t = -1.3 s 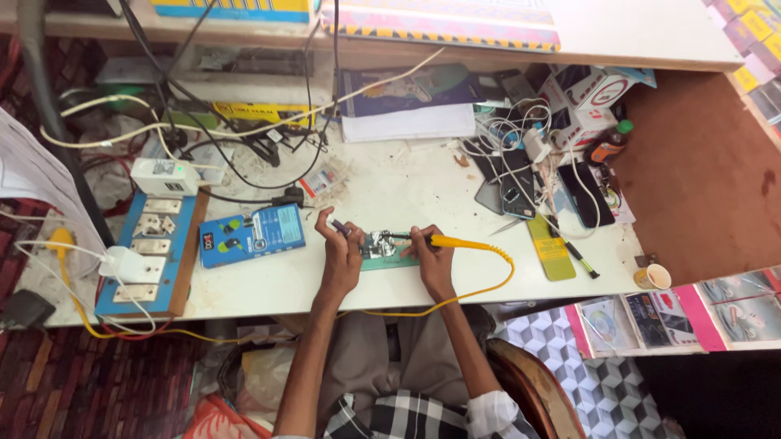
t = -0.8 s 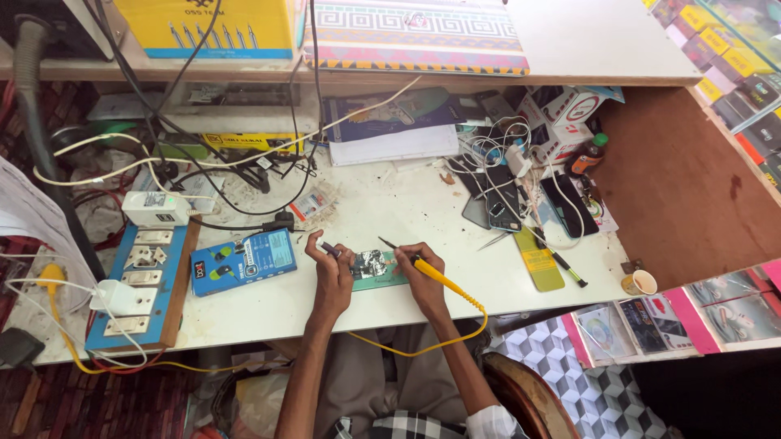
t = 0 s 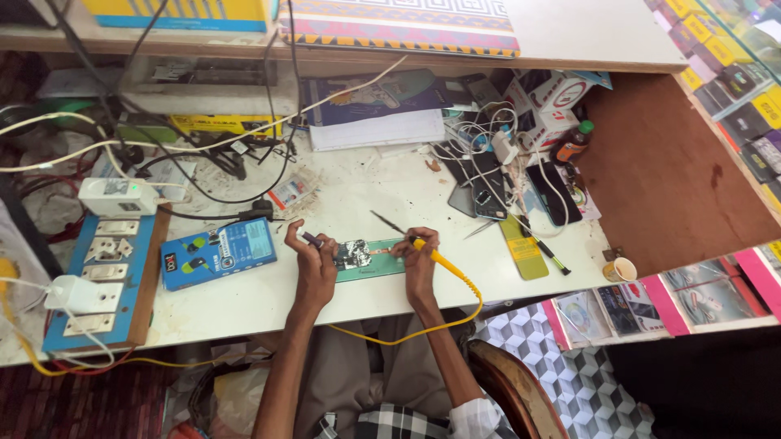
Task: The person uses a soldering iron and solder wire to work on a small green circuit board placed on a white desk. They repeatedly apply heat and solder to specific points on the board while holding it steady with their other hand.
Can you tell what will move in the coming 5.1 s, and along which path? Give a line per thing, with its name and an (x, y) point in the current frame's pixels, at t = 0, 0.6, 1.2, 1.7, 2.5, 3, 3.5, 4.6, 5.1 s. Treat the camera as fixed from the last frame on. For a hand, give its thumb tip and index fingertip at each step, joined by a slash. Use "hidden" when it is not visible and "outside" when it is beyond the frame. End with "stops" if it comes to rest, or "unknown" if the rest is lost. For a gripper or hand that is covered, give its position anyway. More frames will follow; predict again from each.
right hand: (436, 243)/(415, 233) (432, 238)/(415, 239) (419, 238)/(412, 238) (430, 232)/(414, 236) (409, 230)/(405, 247) (407, 230)/(406, 248) (410, 233)/(405, 248) (423, 230)/(409, 242) (421, 232)/(410, 242)

